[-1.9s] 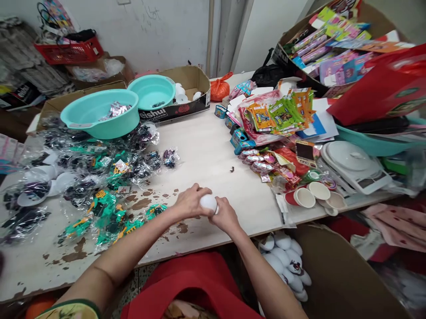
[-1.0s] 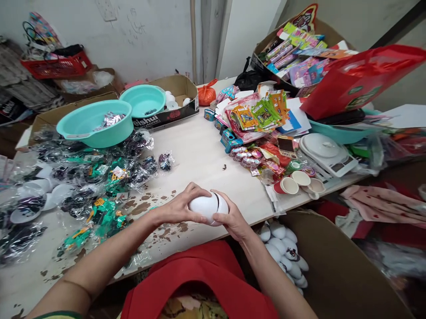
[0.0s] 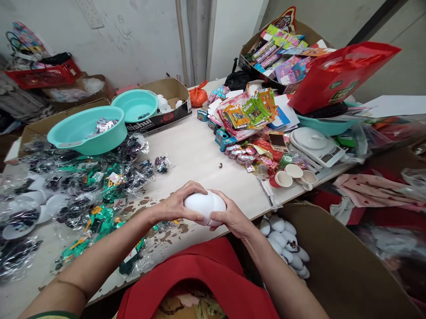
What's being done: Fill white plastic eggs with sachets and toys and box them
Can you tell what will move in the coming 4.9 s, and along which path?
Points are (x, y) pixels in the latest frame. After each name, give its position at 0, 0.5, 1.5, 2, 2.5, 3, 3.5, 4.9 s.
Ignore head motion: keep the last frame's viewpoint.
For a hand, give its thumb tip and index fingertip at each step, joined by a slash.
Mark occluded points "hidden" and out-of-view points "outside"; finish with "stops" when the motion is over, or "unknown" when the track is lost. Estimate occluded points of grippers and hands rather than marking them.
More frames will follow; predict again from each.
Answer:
white plastic egg with dark print: (205, 206) (206, 206) (205, 202) (204, 200) (207, 209) (208, 207) (213, 210) hidden
left hand: (203, 219)/(208, 194) (205, 215)/(208, 193) (203, 210)/(204, 187) (204, 206)/(203, 187) (210, 199)/(204, 198) (212, 199)/(209, 194) (218, 212)/(212, 190) (49, 225)/(36, 228)
right hand: (208, 214)/(206, 191) (210, 214)/(207, 190) (213, 207)/(209, 185) (213, 203)/(209, 186) (214, 201)/(207, 202) (219, 199)/(206, 205) (228, 200)/(212, 209) unknown

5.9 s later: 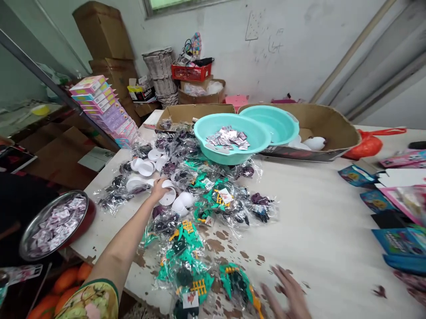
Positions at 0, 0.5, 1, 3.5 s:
left hand: (170, 189)/(167, 179) (185, 205)/(187, 194) (220, 231)/(228, 218) (248, 149)/(241, 145)
right hand: (267, 287)/(272, 268) (248, 219)/(250, 209) (305, 238)/(303, 229) unknown

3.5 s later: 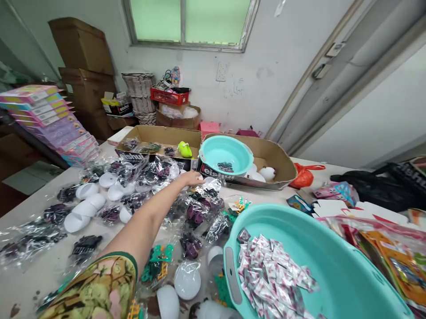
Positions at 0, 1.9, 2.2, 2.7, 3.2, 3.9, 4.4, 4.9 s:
white egg half: hidden hidden hidden hidden hidden outside (287, 278) outside
white egg half: (188, 280) (188, 280) (188, 280) (188, 280) (188, 280) (188, 280) (188, 280) outside
left hand: (206, 177)/(202, 173) (175, 222)/(175, 215) outside (215, 295)/(221, 293) (233, 217)/(235, 211) (268, 265)/(270, 264) (192, 293)/(193, 285) outside

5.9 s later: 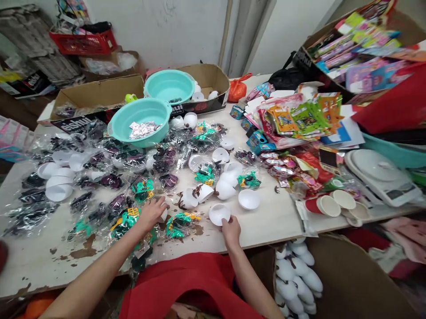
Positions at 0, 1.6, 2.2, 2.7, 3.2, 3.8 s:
white egg half: (220, 214) hidden hidden (238, 205) stops
white egg half: (190, 120) (196, 116) (221, 140) (289, 175) (277, 197) (277, 197)
white egg half: (177, 122) hidden (180, 112) (185, 109) (222, 154) (282, 242)
white egg half: (162, 213) hidden hidden (214, 225) (214, 225) (229, 234)
left hand: (156, 210)/(164, 206) (196, 121)/(197, 122) (192, 120)/(191, 116) (192, 116)/(185, 116) (224, 165)/(223, 162) (237, 250)/(244, 223)
right hand: (223, 217)/(228, 213) (241, 143)/(245, 133) (222, 132)/(221, 133) (286, 169)/(288, 171) (282, 195)/(293, 199) (280, 247)/(277, 233)

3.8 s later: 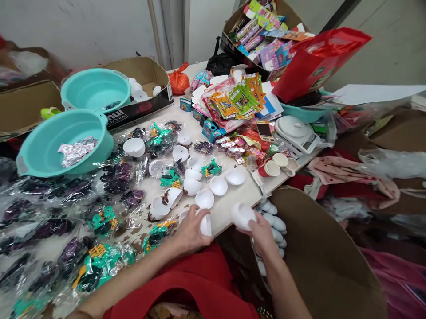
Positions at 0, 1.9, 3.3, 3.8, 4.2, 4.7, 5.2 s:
white egg half: (244, 216) (227, 196) hidden hidden (235, 199) stops
white egg half: (206, 225) (200, 213) stops
handful of silver sachets: hidden (48, 134) (238, 199) (247, 213) (238, 216) (216, 222) (195, 234)
left hand: (211, 240)/(211, 213) (59, 128)/(56, 136) (221, 178)/(221, 178) (250, 197)/(248, 195) (232, 196)/(228, 197) (209, 206)/(208, 208) (196, 221)/(192, 220)
right hand: (244, 220)/(240, 208) (219, 194)/(222, 188) (240, 188)/(235, 189) (246, 203)/(241, 205) (240, 204)/(236, 206) (215, 217)/(213, 213) (197, 222)/(197, 217)

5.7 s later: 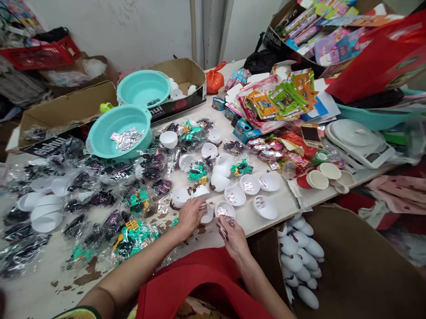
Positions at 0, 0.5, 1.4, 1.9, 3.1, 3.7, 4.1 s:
white egg half: (225, 212) (225, 212) (225, 212) (225, 212) (225, 212) (225, 212) (230, 221)
bagged green and yellow toy: (198, 173) (198, 173) (195, 168) (205, 203) (208, 207) (218, 209) (220, 218)
left hand: (208, 208)/(207, 201) (168, 176)/(169, 169) (197, 175)/(193, 161) (217, 208)/(211, 190) (219, 199)/(211, 191) (234, 213)/(236, 214) (236, 212)/(233, 210)
right hand: (219, 215)/(221, 215) (187, 172)/(176, 175) (207, 164)/(208, 167) unknown

